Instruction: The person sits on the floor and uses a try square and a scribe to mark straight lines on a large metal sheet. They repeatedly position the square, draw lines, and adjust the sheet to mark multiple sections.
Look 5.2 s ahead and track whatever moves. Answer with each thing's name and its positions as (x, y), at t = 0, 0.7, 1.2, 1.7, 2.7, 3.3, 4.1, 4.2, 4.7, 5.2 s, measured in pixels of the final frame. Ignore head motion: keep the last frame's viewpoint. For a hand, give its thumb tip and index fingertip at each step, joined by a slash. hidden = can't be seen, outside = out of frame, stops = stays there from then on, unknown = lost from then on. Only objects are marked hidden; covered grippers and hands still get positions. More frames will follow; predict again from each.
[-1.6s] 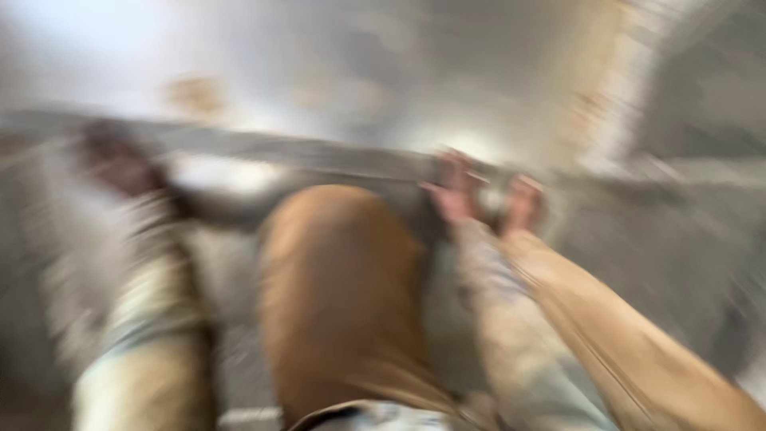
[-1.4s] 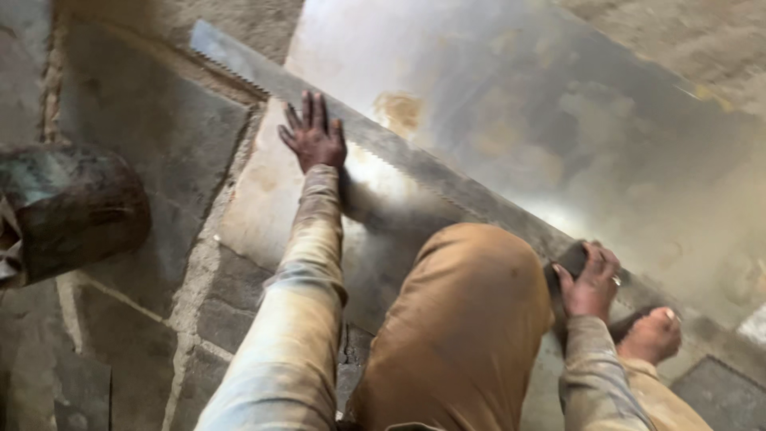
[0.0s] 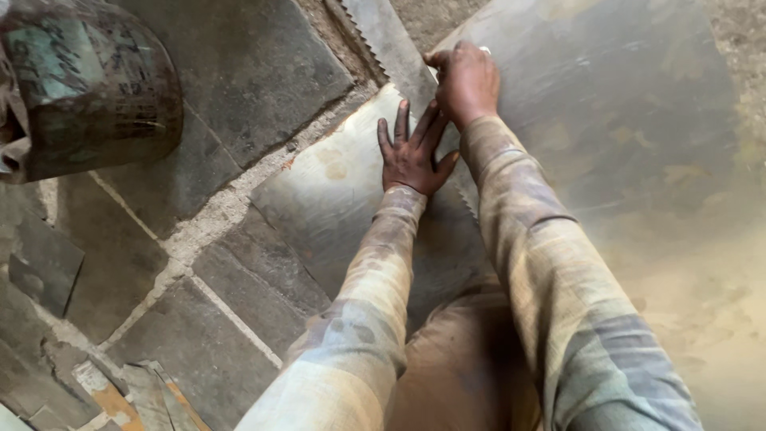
long toothed saw blade: (413, 84) (518, 263) outside stops
right hand: (436, 80)/(424, 58) (622, 381)/(606, 359) outside/(635, 414) outside outside (665, 422)/(685, 408) (613, 373)/(666, 367) (611, 374)/(664, 369) (610, 367)/(667, 363) (660, 355)/(687, 362)

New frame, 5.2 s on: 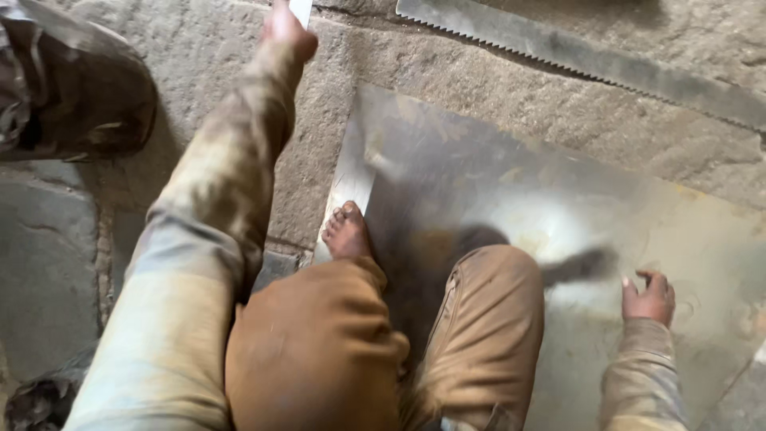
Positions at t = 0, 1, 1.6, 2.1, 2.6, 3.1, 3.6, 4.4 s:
L-shaped steel try square: (300, 12) (463, 158) (459, 158) (459, 158) (461, 157) (478, 162) (477, 163) (463, 159)
left hand: (293, 9)/(294, 14) (332, 133)/(340, 138) (323, 128)/(332, 136) (324, 128)/(332, 136) (323, 127)/(333, 135) (323, 127)/(333, 135) (324, 129)/(334, 135) (345, 143)/(349, 142)
right hand: (618, 278)/(638, 270) (483, 179)/(473, 154) (480, 170)/(472, 150) (450, 157)/(448, 134) (366, 109)/(367, 103) (380, 96)/(378, 101) (374, 112)/(374, 106) (450, 162)/(453, 138)

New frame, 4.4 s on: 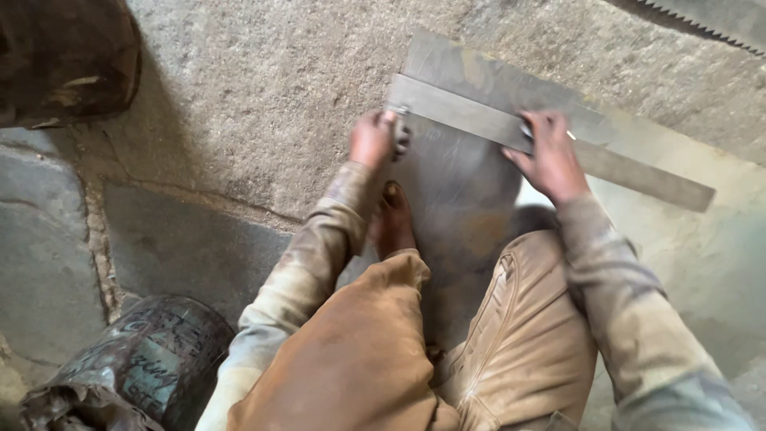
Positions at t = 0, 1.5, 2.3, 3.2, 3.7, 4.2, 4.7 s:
L-shaped steel try square: (515, 132) (579, 151) (582, 153) (578, 150) (561, 151) (606, 158) (611, 162)
left hand: (391, 115)/(393, 113) (409, 110)/(416, 119) (409, 110)/(416, 119) (409, 111)/(416, 119) (409, 109)/(414, 114) (459, 123)/(464, 126) (462, 130)/(465, 134)
right hand: (520, 144)/(530, 116) (508, 108)/(509, 92) (485, 95)/(487, 87) (479, 94)/(479, 87) (588, 138)/(609, 115) (664, 191)/(659, 165) (664, 196)/(659, 166)

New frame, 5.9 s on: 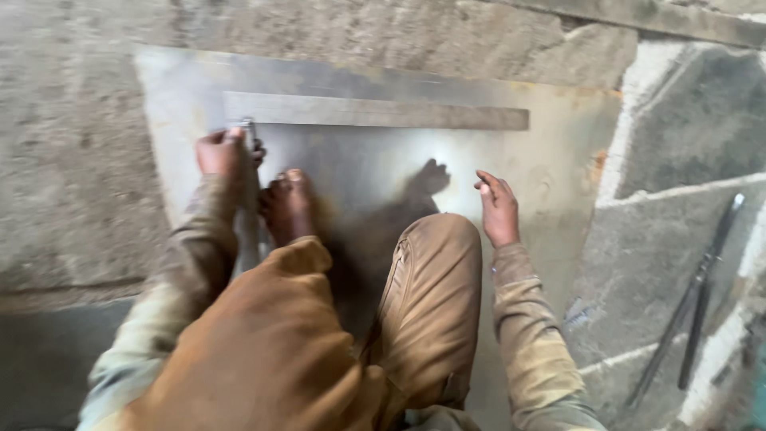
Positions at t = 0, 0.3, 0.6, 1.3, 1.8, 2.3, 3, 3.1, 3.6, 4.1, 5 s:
small dark metal scribe: (478, 184) (468, 165) (459, 147) (437, 103) (433, 104) (441, 107) (448, 103) stops
right hand: (484, 188)/(480, 174) (497, 168)/(501, 144) (509, 130)/(501, 105) (445, 107)/(443, 97) (439, 107)/(437, 100) (448, 101)/(447, 95) (462, 71)/(464, 71) (456, 98)/(457, 94) (450, 108)/(451, 102) (544, 117)/(546, 115) (458, 107)/(455, 96)

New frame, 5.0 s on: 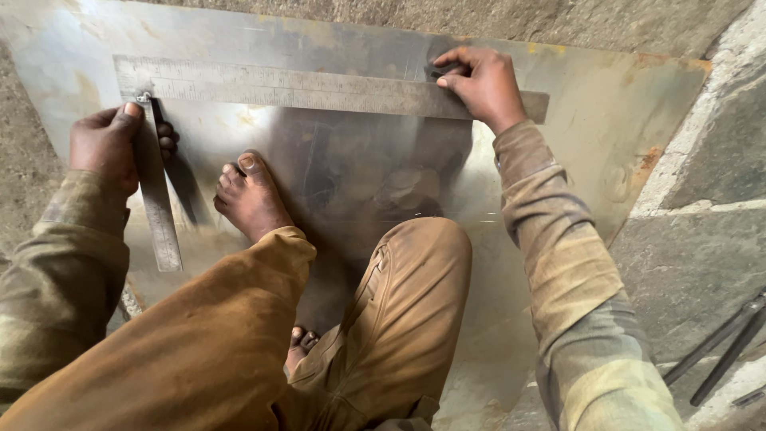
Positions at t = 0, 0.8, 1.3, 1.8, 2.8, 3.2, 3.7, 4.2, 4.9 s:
L-shaped steel try square: (332, 91) (329, 92) (331, 95) (331, 91) (309, 102) (284, 157) (543, 164) (525, 93) (549, 98)
left hand: (131, 102)/(146, 107) (130, 103)/(145, 108) (132, 104)/(148, 109) (154, 112)/(150, 118) (202, 158)/(188, 159) (245, 209)/(234, 215) (369, 225)/(336, 224) (353, 130)/(339, 115) (597, 110)/(619, 78)
right hand: (444, 79)/(442, 63) (442, 53)/(445, 45) (440, 83)/(440, 72) (536, 59)/(544, 58) (520, 132)/(518, 104) (521, 123)/(527, 86) (682, 160)/(703, 129) (655, 121)/(678, 91) (665, 124)/(700, 88)

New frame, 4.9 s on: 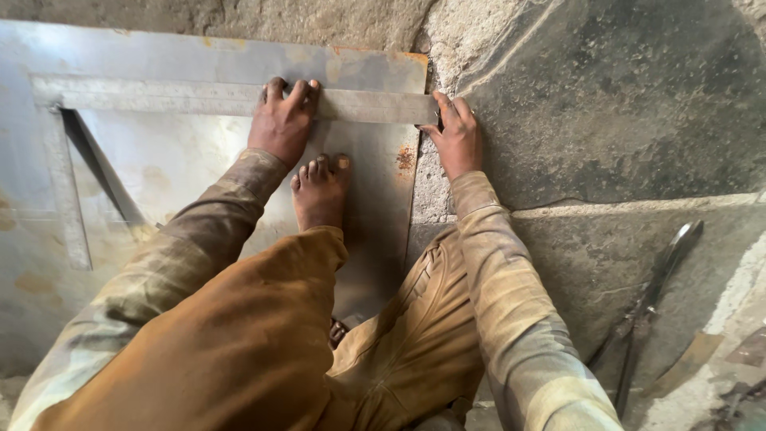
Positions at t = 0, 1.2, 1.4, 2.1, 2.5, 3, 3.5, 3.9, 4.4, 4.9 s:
L-shaped steel try square: (233, 99) (226, 98) (228, 98) (230, 95) (228, 98) (228, 97) (284, 116) (498, 87) (527, 114) (516, 119)
left hand: (301, 112)/(311, 80) (303, 115)/(309, 81) (303, 113)/(309, 80) (304, 111)/(310, 80) (305, 111)/(311, 79) (303, 113)/(311, 80) (341, 125)/(350, 103) (319, 69)/(317, 69) (367, 149)/(360, 149) (355, 139)/(349, 146)
right hand: (422, 129)/(437, 92) (431, 91)/(430, 82) (430, 91)/(429, 82) (451, 46)/(451, 52) (420, 91)/(421, 83) (421, 89)/(421, 84) (418, 123)/(406, 102) (619, 134)/(613, 109) (589, 148)/(588, 117) (567, 142)/(558, 117)

